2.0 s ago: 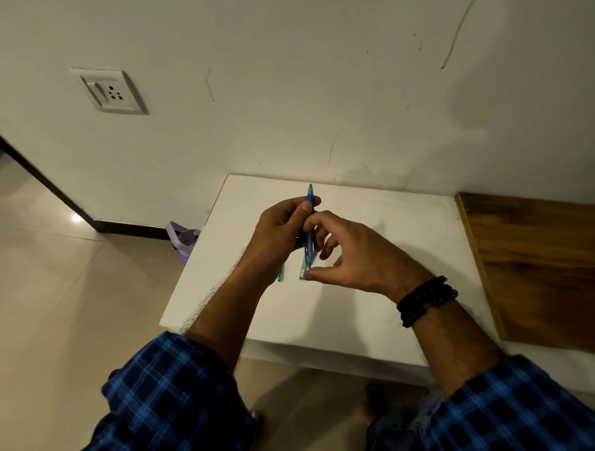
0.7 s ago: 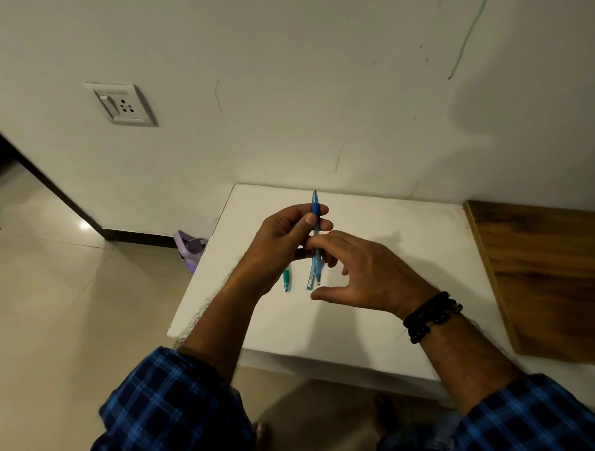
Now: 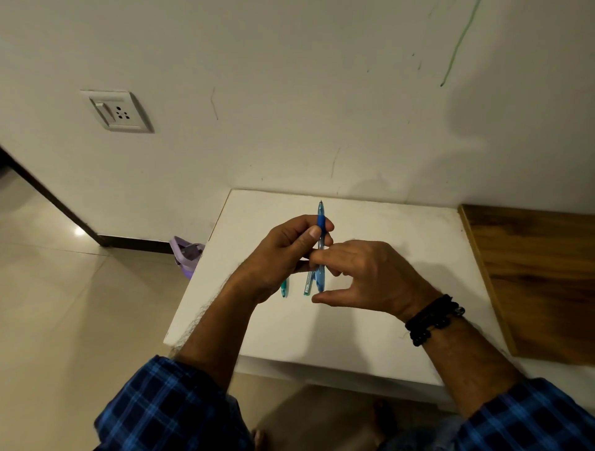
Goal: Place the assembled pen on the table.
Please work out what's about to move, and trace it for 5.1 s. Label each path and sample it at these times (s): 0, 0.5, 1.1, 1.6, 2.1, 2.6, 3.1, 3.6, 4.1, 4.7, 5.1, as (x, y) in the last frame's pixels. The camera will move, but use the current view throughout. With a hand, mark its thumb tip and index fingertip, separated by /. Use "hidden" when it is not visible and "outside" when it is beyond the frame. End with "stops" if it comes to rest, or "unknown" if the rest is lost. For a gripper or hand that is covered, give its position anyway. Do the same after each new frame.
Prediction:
blue mechanical pen: (321, 246) (330, 236) (343, 239) (358, 240) (361, 244) (361, 244) (359, 244) (364, 241) (366, 238) (348, 240) (329, 242)
left hand: (316, 226)/(333, 231) (317, 223)/(328, 217) (304, 212)/(314, 212) (312, 225)/(319, 225) (316, 232)/(317, 233) (315, 235)/(317, 235) (315, 235)/(317, 235) (313, 229)/(315, 231) (300, 220)/(310, 232) (318, 224)/(327, 216) (309, 211)/(329, 207)
right hand: (312, 296)/(311, 261) (328, 244)/(330, 244) (346, 241)/(343, 256) (361, 243)/(360, 255) (364, 246)/(364, 255) (366, 246)/(364, 257) (364, 245)/(363, 255) (369, 244)/(368, 254) (369, 241)/(366, 250) (353, 243)/(352, 241) (336, 287)/(319, 252)

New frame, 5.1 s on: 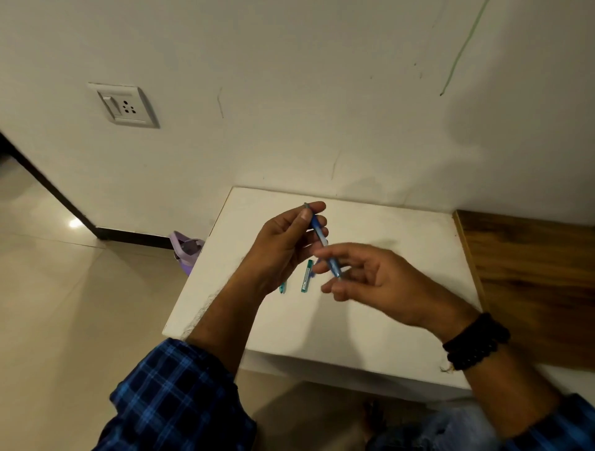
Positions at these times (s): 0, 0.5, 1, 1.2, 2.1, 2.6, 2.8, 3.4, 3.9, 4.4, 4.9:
blue mechanical pen: (324, 242) (311, 255) (317, 260) (320, 260) (308, 263) (310, 261) (311, 259) (303, 267) (302, 270) (300, 273) (295, 278)
left hand: (307, 212)/(325, 209) (310, 220)/(332, 221) (318, 228)/(337, 231) (321, 230)/(338, 235) (301, 215)/(318, 212) (311, 225)/(322, 219) (311, 224)/(325, 216) (321, 237)/(324, 233) (329, 251)/(329, 247) (328, 259)/(330, 243) (328, 263)/(328, 247)
right hand: (330, 284)/(314, 250) (297, 305)/(294, 269) (306, 307)/(305, 279) (308, 306)/(308, 279) (297, 308)/(298, 283) (298, 306)/(299, 280) (299, 305)/(300, 279) (319, 266)/(330, 233) (341, 240)/(336, 235) (342, 247)/(338, 246) (338, 256)/(336, 255)

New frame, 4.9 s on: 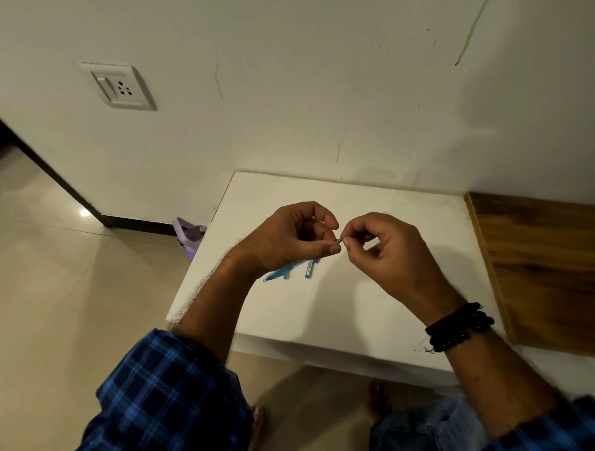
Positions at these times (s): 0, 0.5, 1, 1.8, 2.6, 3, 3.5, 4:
blue mechanical pen: (301, 262) (303, 262) (307, 260) (331, 250) (342, 206) (344, 239) (350, 256) (327, 237)
left hand: (336, 247)/(336, 230) (337, 249)/(337, 233) (339, 247)/(340, 231) (312, 209)/(317, 209) (300, 202)/(307, 192) (349, 241)/(346, 232) (361, 239)/(362, 229) (325, 224)/(329, 215)
right hand: (347, 239)/(345, 238) (350, 242)/(349, 241) (364, 229)/(364, 232) (349, 266)/(348, 261) (382, 209)/(377, 204) (370, 209)/(368, 214) (373, 211)/(366, 216) (365, 220)/(357, 223)

